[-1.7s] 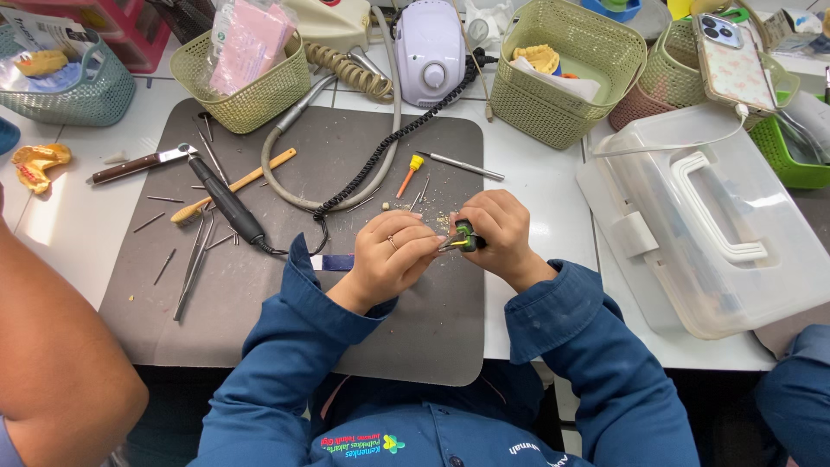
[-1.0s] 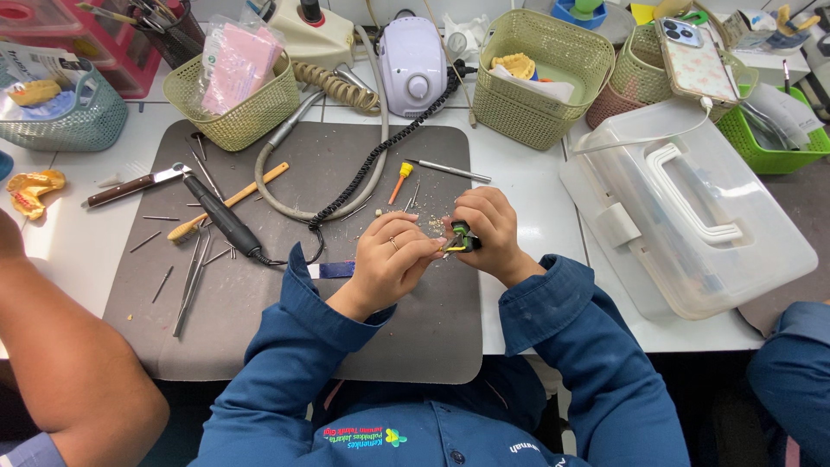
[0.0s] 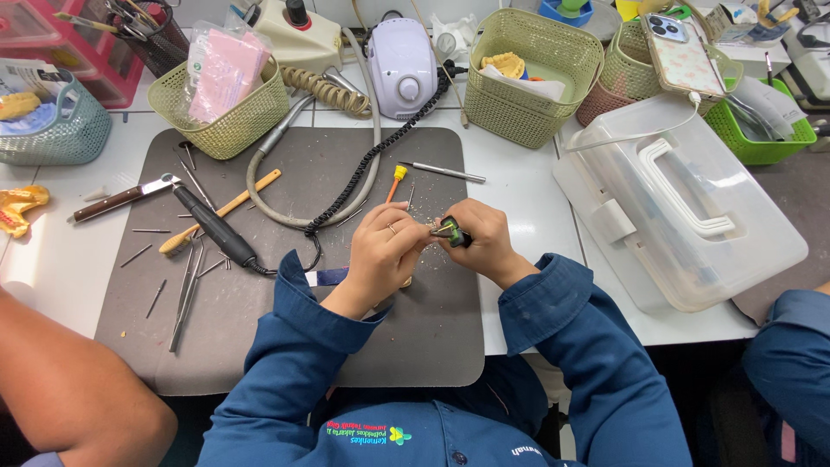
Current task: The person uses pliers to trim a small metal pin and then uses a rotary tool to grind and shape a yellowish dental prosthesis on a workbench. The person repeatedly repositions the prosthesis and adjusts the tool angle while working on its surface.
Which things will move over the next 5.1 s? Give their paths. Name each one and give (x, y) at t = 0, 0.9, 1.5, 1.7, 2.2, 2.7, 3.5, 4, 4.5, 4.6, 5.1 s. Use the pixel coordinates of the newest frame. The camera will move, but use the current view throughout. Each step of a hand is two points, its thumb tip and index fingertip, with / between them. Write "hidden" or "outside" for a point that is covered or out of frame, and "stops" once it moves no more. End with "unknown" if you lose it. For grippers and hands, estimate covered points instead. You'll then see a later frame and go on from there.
green and black pliers: (451, 232) (449, 233) (436, 225) (437, 223) (443, 218) (437, 234) (442, 245) stops
small metal pin with yellow piece: (437, 232) (428, 218) (418, 209) (418, 206) (422, 206) (419, 222) (422, 230) stops
left hand: (434, 236)/(428, 234) (426, 225)/(424, 223) (417, 216)/(412, 209) (416, 213)/(416, 204) (417, 213)/(415, 206) (413, 229)/(412, 225) (415, 237)/(416, 233) stops
right hand: (434, 227)/(446, 224) (430, 242)/(434, 240) (418, 228)/(425, 234) (419, 227)/(423, 228) (424, 218)/(428, 210) (421, 241)/(426, 239) (426, 258)/(427, 260) (426, 262)/(423, 261) (430, 262)/(430, 265) (427, 262)/(425, 261) (426, 260)/(424, 257)

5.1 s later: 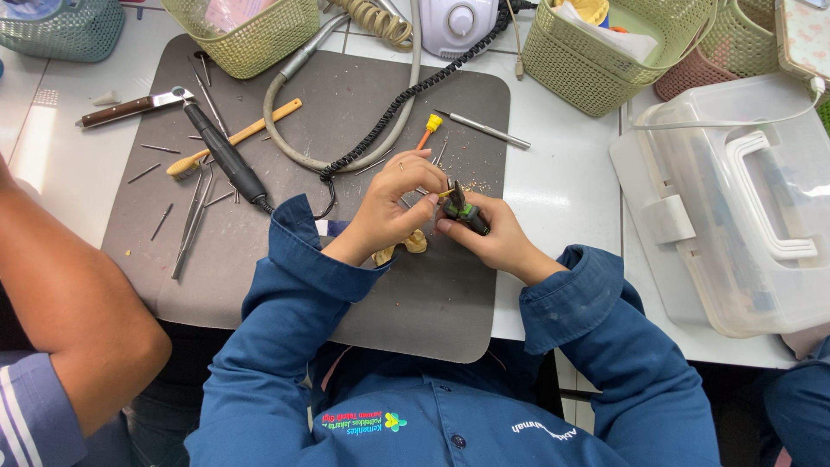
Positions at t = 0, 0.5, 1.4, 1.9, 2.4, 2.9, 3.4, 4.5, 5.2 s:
green and black pliers: (464, 210) (465, 210) (462, 232) (480, 198) (494, 193) stops
small metal pin with yellow piece: (445, 193) (446, 192) (450, 206) (451, 180) (461, 187) (460, 191) (463, 194) (461, 190) (461, 199)
left hand: (432, 198)/(435, 196) (434, 197)/(437, 193) (443, 201)/(449, 209) (441, 183)/(446, 173) (452, 190)/(456, 180) (453, 191)/(460, 179) (458, 201)/(460, 191) (452, 197)/(453, 186) (455, 205)/(456, 194)
right hand: (442, 227)/(440, 222) (445, 224)/(443, 215) (445, 256)/(454, 263) (464, 216)/(456, 208) (469, 200)/(467, 186) (469, 199)/(467, 190) (466, 202)/(464, 195) (474, 182)/(489, 175) (484, 170)/(497, 180)

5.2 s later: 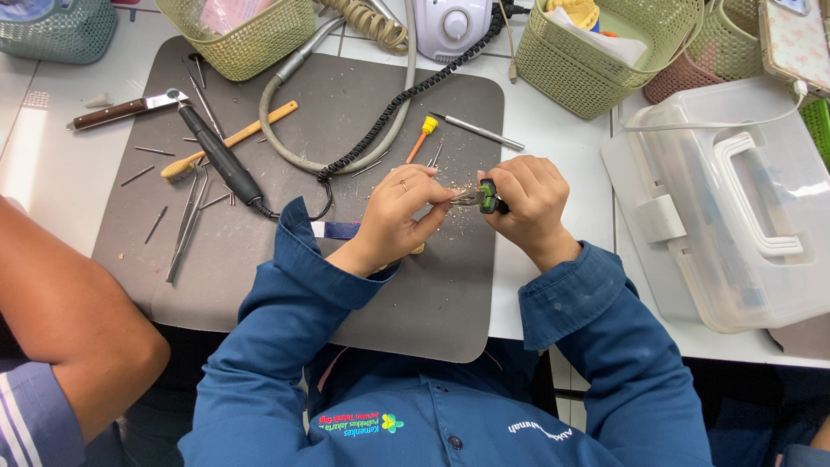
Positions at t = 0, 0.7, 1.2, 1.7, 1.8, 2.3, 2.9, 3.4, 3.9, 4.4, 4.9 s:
right hand: (479, 172)/(492, 181) (476, 186)/(488, 177) (473, 187)/(486, 177) (477, 186)/(487, 173) (478, 189)/(486, 173) (470, 188)/(483, 180) (471, 186)/(485, 179) (473, 182)/(488, 176) stops

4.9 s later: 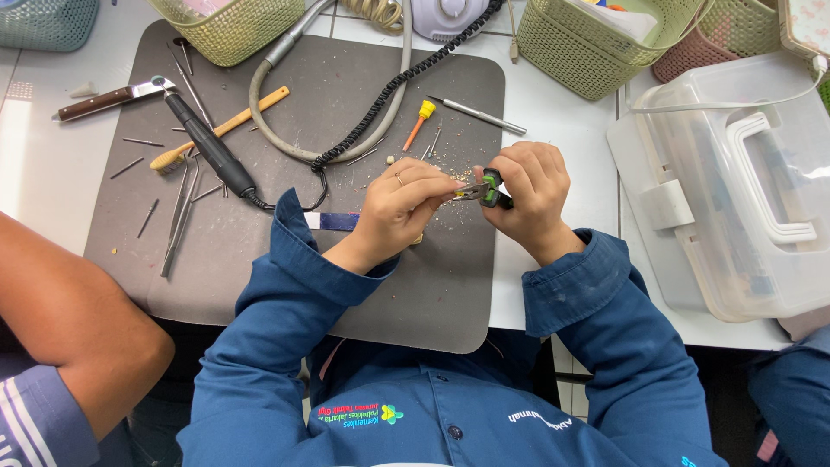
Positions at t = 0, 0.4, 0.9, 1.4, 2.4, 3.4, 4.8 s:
small metal pin with yellow piece: (459, 195) (458, 194) (459, 195) (459, 193) (443, 164) (455, 182) (411, 137)
left hand: (449, 196)/(457, 183) (445, 194)/(457, 183) (447, 195)/(458, 184) (452, 197)/(456, 189) (436, 169)/(443, 161) (447, 187)/(454, 174) (411, 151)/(416, 131)
right hand: (475, 167)/(495, 169) (471, 168)/(492, 169) (471, 169)/(490, 170) (480, 166)/(493, 174) (477, 171)/(486, 158) (471, 167)/(485, 164) (466, 167)/(478, 149)

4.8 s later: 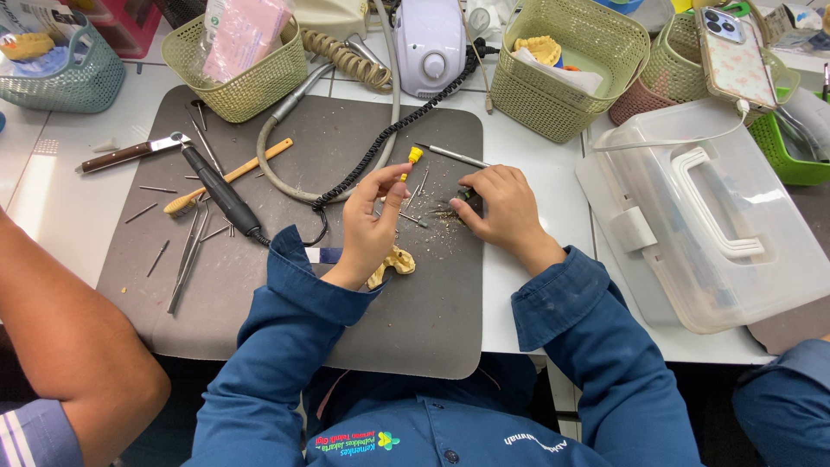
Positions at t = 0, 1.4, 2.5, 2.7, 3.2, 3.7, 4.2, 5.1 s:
green and black pliers: (467, 202) (480, 173) stops
small metal pin with yellow piece: (403, 176) hidden hidden hidden hidden hidden hidden (394, 160)
silver craft knife: (454, 156) (443, 214) (433, 232) (431, 229) (430, 229) (431, 229) (431, 228) (421, 170)
left hand: (403, 188)/(407, 171) (398, 180)/(398, 176) (404, 205)/(401, 207) (404, 205)/(401, 208) (403, 206)/(400, 210) (402, 203)/(401, 209) (404, 205)/(402, 207) (393, 164)/(389, 168)
right hand: (456, 203)/(465, 186) (447, 226)/(457, 185) (449, 262)/(438, 229) (448, 257)/(436, 225) (446, 257)/(435, 227) (445, 253)/(433, 228) (444, 250)/(432, 228) (419, 200)/(426, 196)

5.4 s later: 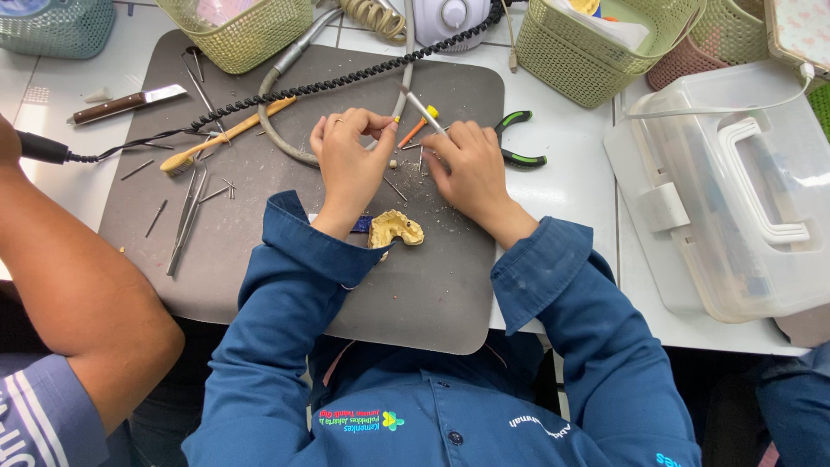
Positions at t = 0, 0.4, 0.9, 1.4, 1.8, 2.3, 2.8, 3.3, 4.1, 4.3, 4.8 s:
small metal pin with yellow piece: (396, 121) (394, 116) (412, 135) (422, 176) stops
silver craft knife: (429, 118) (408, 163) (442, 106) (456, 180) (441, 199) (441, 200) (439, 198) (439, 199) (433, 192) (433, 190) (442, 185)
left hand: (395, 124)/(391, 128) (391, 119)/(389, 122) (409, 138)/(406, 140) (419, 181)/(412, 179) (414, 181)/(409, 180) (413, 182)/(409, 181) (412, 182)/(409, 180) (409, 177)/(408, 180) stops
right hand: (423, 154)/(425, 144) (409, 202)/(413, 195) (434, 142)/(439, 139) (476, 209)/(456, 175) (461, 228)/(440, 196) (462, 228)/(440, 199) (459, 227)/(440, 197) (460, 229)/(439, 198) (453, 220)/(432, 189) (453, 216)/(434, 187) (462, 212)/(446, 184)

